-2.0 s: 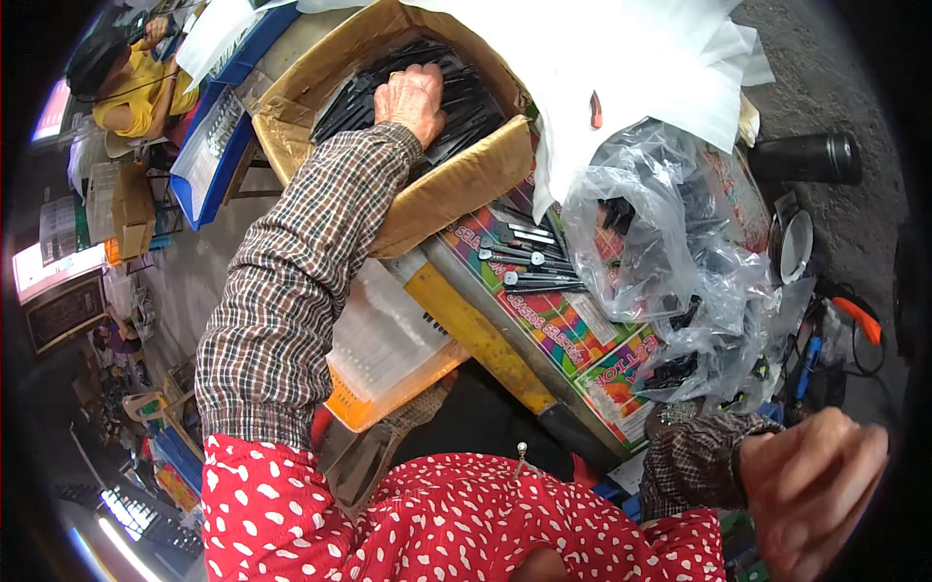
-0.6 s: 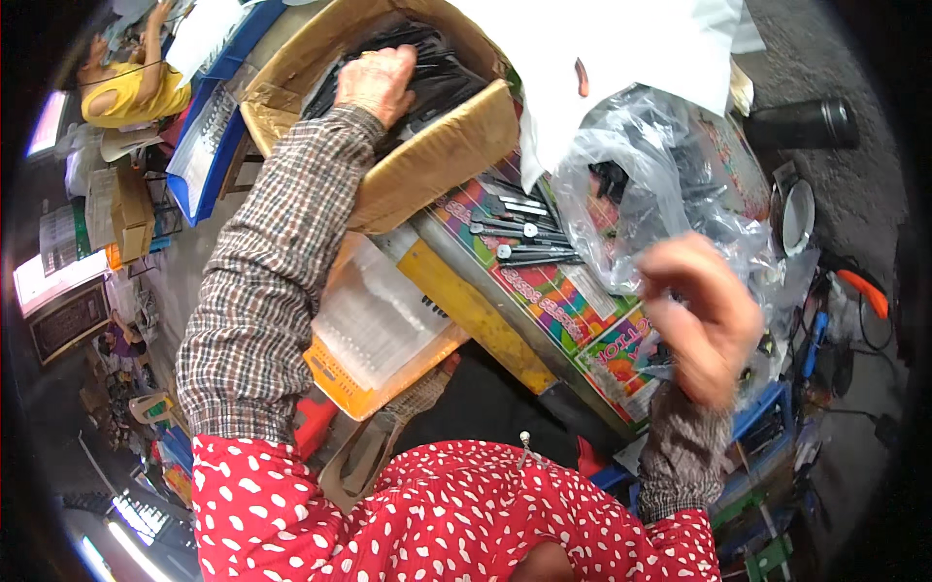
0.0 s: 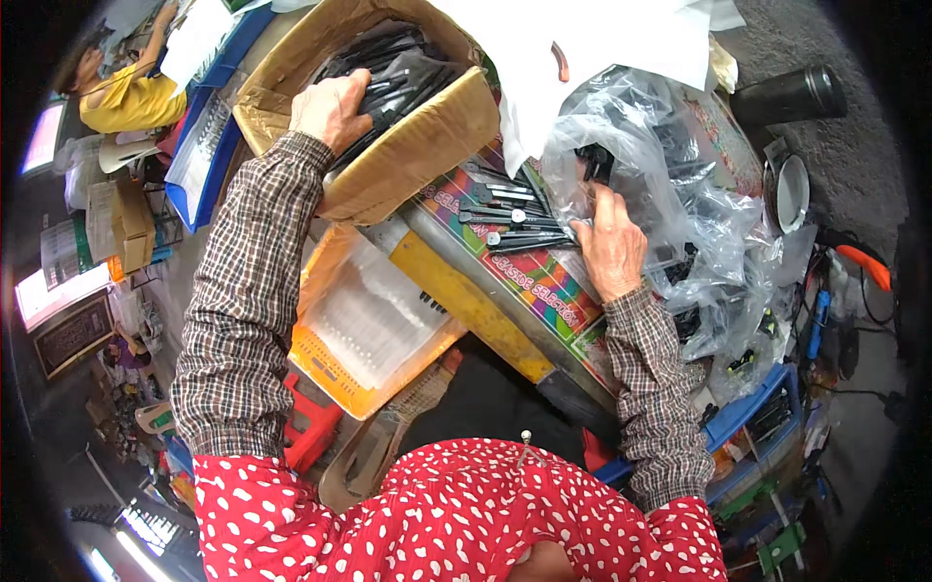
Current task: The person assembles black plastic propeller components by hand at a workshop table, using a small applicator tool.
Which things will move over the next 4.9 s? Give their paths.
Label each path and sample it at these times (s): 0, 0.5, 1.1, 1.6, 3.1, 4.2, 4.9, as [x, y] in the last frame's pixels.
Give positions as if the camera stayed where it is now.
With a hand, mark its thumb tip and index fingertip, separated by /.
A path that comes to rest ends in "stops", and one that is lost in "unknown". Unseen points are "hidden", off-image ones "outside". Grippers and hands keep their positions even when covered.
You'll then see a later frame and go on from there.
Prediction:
bunch of black plastic blades: [364, 99] [432, 131] [547, 202] [545, 203] hidden hidden hidden
left hand: [360, 114]/[359, 85] [395, 168]/[411, 109] [539, 203]/[544, 188] [549, 222]/[559, 172] [442, 134]/[427, 107] [433, 136]/[421, 100] [428, 125]/[427, 96]
right hand: [576, 224]/[593, 188] [609, 206]/[612, 200] [618, 196]/[624, 193] [619, 197]/[627, 195] [617, 207]/[625, 203] stops

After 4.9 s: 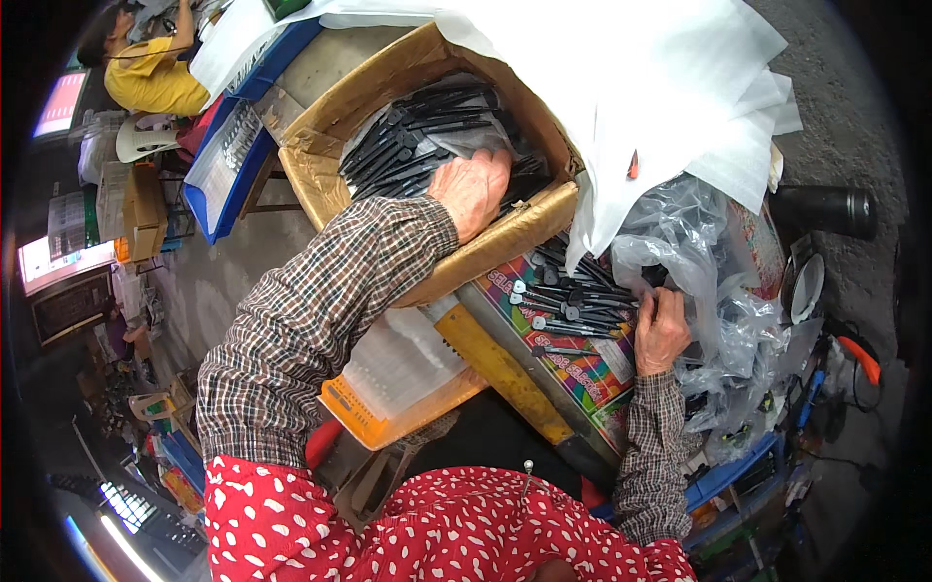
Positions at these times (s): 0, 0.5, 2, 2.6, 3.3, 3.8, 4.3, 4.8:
bunch of black plastic blades: hidden hidden [471, 141] [468, 127] [456, 131] [444, 134] [421, 134] [427, 138]
clear plastic box liner: [473, 140] [471, 142] [486, 133] [485, 123] [475, 128] [464, 120] [456, 142] [464, 148]
left hand: [489, 198]/[491, 165] [490, 191]/[492, 165] [482, 168]/[468, 130] [468, 152]/[460, 118] [463, 157]/[451, 116] [453, 158]/[450, 129] [438, 150]/[447, 141] [432, 148]/[430, 139]
right hand: [650, 295]/[657, 293] [649, 294]/[656, 291] [650, 293]/[658, 291] [650, 294]/[657, 291] [612, 294]/[628, 264] [465, 141]/[486, 126] [488, 134]/[503, 138] [497, 136]/[503, 143]

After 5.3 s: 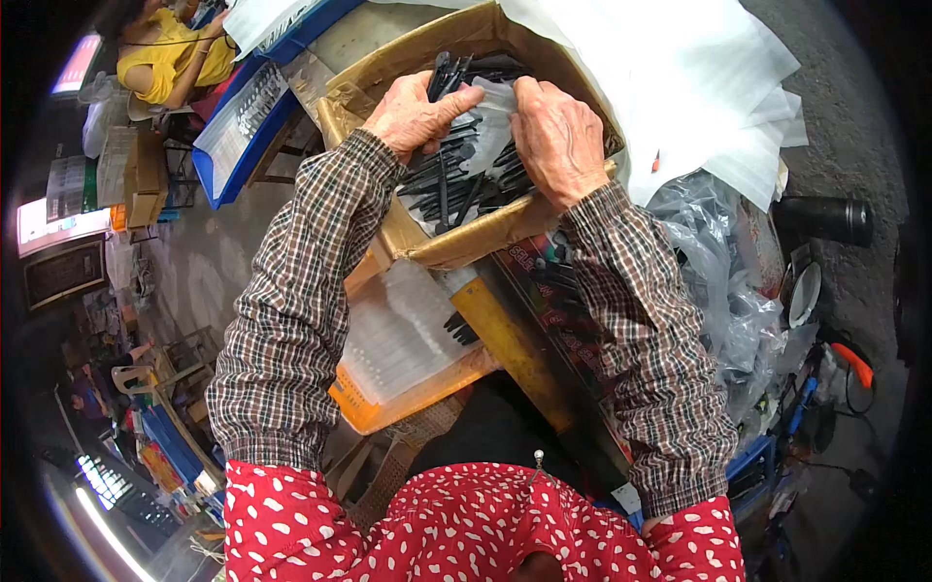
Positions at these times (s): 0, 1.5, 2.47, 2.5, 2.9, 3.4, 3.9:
bunch of black plastic blades: [444, 87] [605, 292] hidden hidden hidden hidden hidden
bunch of black plastic blades: hidden [478, 85] [478, 85] [478, 85] [493, 83] stops
left hand: [475, 91]/[466, 101] [582, 274]/[590, 263] [458, 110]/[448, 102] [462, 101]/[454, 91] [473, 99]/[481, 73] [470, 103]/[472, 68] [474, 103]/[474, 72]
right hand: [527, 110]/[530, 103] [634, 284]/[641, 278] [520, 150]/[537, 154] [519, 150]/[537, 154] [512, 157]/[533, 157] stops

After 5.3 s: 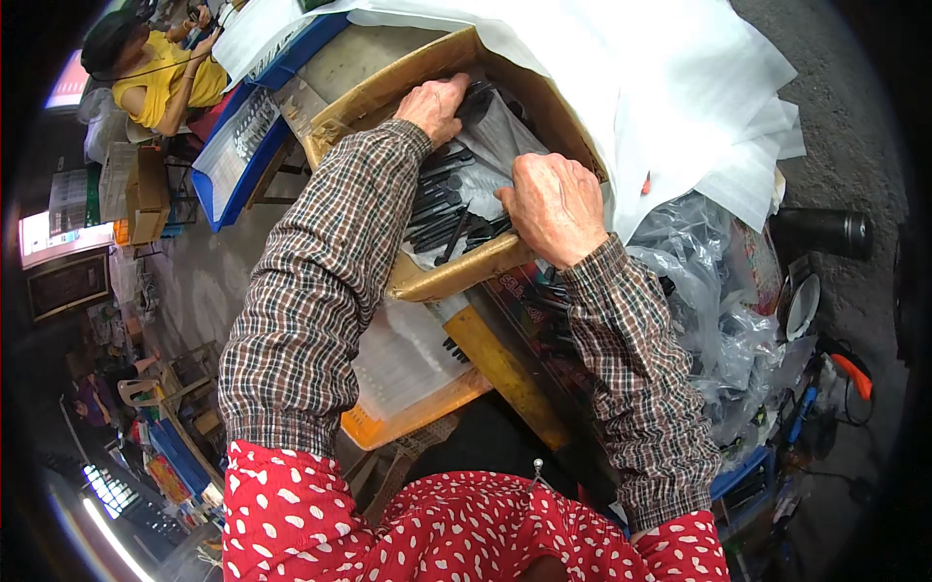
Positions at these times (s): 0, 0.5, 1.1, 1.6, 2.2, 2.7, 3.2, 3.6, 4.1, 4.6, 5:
bunch of black plastic blades: [469, 105] [439, 110] [438, 116] [587, 340] [588, 318] [608, 340] hidden hidden hidden hidden hidden
clear plastic box liner: [498, 143] [496, 141] [498, 142] [495, 120] stops
left hand: [449, 119]/[455, 86] [423, 115]/[425, 103] [449, 148]/[446, 123] [550, 346]/[556, 326] [580, 335]/[590, 320] [595, 363]/[612, 333] [374, 220]/[361, 196] [369, 227]/[358, 199] [372, 223]/[369, 206] stops
right hand: [500, 194]/[527, 193] [507, 189]/[532, 190] [518, 187]/[525, 176] [669, 313]/[676, 304] [661, 378]/[666, 370] [645, 375]/[649, 368] [517, 240]/[530, 231] [434, 179]/[426, 152] [427, 177]/[410, 136] [429, 170]/[409, 136] [424, 159]/[411, 137]

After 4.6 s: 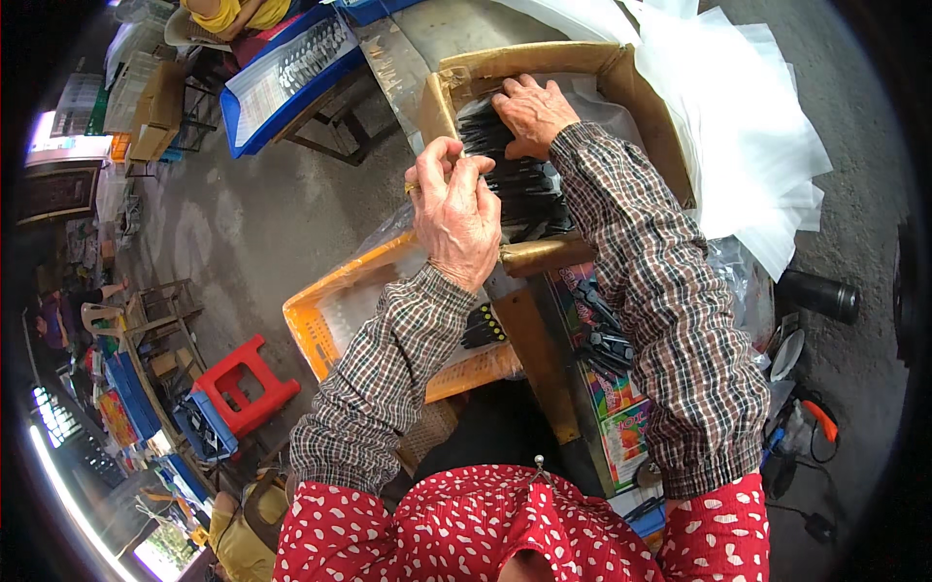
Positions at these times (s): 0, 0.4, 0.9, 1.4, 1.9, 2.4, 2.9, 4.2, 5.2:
bunch of black plastic blades: [491, 131] [490, 135] [493, 133] [490, 128] [500, 124] [525, 108] [512, 117] [506, 135] [567, 188]
black plastic propeller blade: hidden hidden hidden hidden hidden hidden hidden [576, 190] [632, 187]
left hand: [478, 184]/[485, 168] [479, 186]/[485, 167] [479, 186]/[489, 169] [479, 185]/[487, 170] [476, 185]/[485, 171] [525, 150]/[502, 119] [550, 107]/[549, 126] [515, 118]/[518, 123] [612, 206]/[600, 199]
right hand: [515, 150]/[504, 112] [513, 138]/[503, 114] [518, 139]/[508, 115] [514, 135]/[511, 119] [528, 139]/[525, 125] [541, 143]/[547, 135] [530, 168]/[551, 152] [558, 170]/[567, 169] [634, 157]/[626, 175]

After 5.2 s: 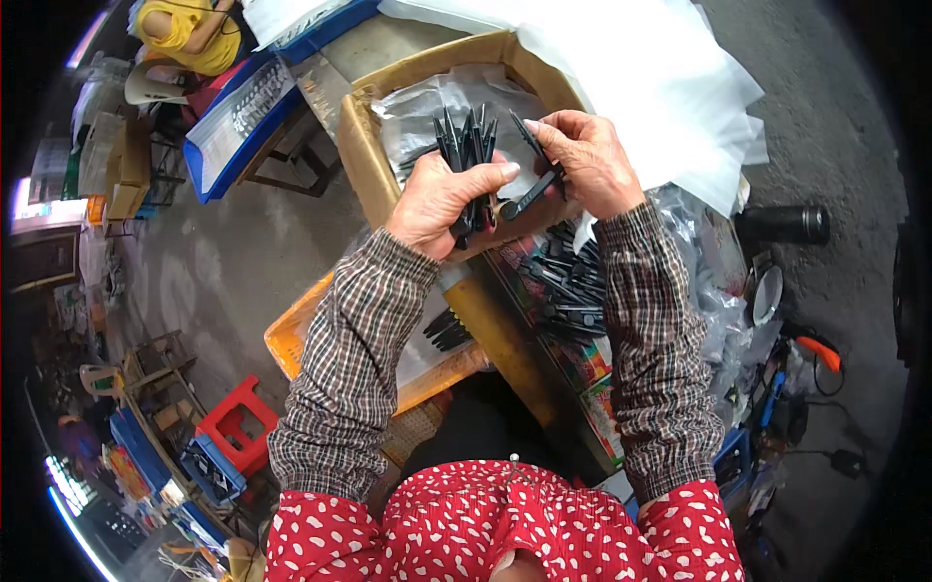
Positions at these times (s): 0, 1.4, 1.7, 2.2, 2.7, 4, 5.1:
bunch of black plastic blades: [467, 163] [583, 289] [583, 292] [582, 296] [591, 301] hidden hidden
black plastic propeller blade: [537, 151] [587, 319] [581, 324] [580, 345] [580, 345] [568, 380] [581, 383]
left hand: [512, 169]/[504, 167] [571, 307]/[592, 292] [565, 306]/[590, 290] [566, 318]/[595, 290] [578, 326]/[598, 308] [566, 387]/[572, 385] [575, 394]/[582, 389]
right hand: [530, 123]/[532, 143] [583, 332]/[574, 350] [583, 334]/[568, 338] [584, 364]/[575, 358] [574, 390]/[581, 383] [641, 408]/[645, 404] [676, 382]/[677, 378]

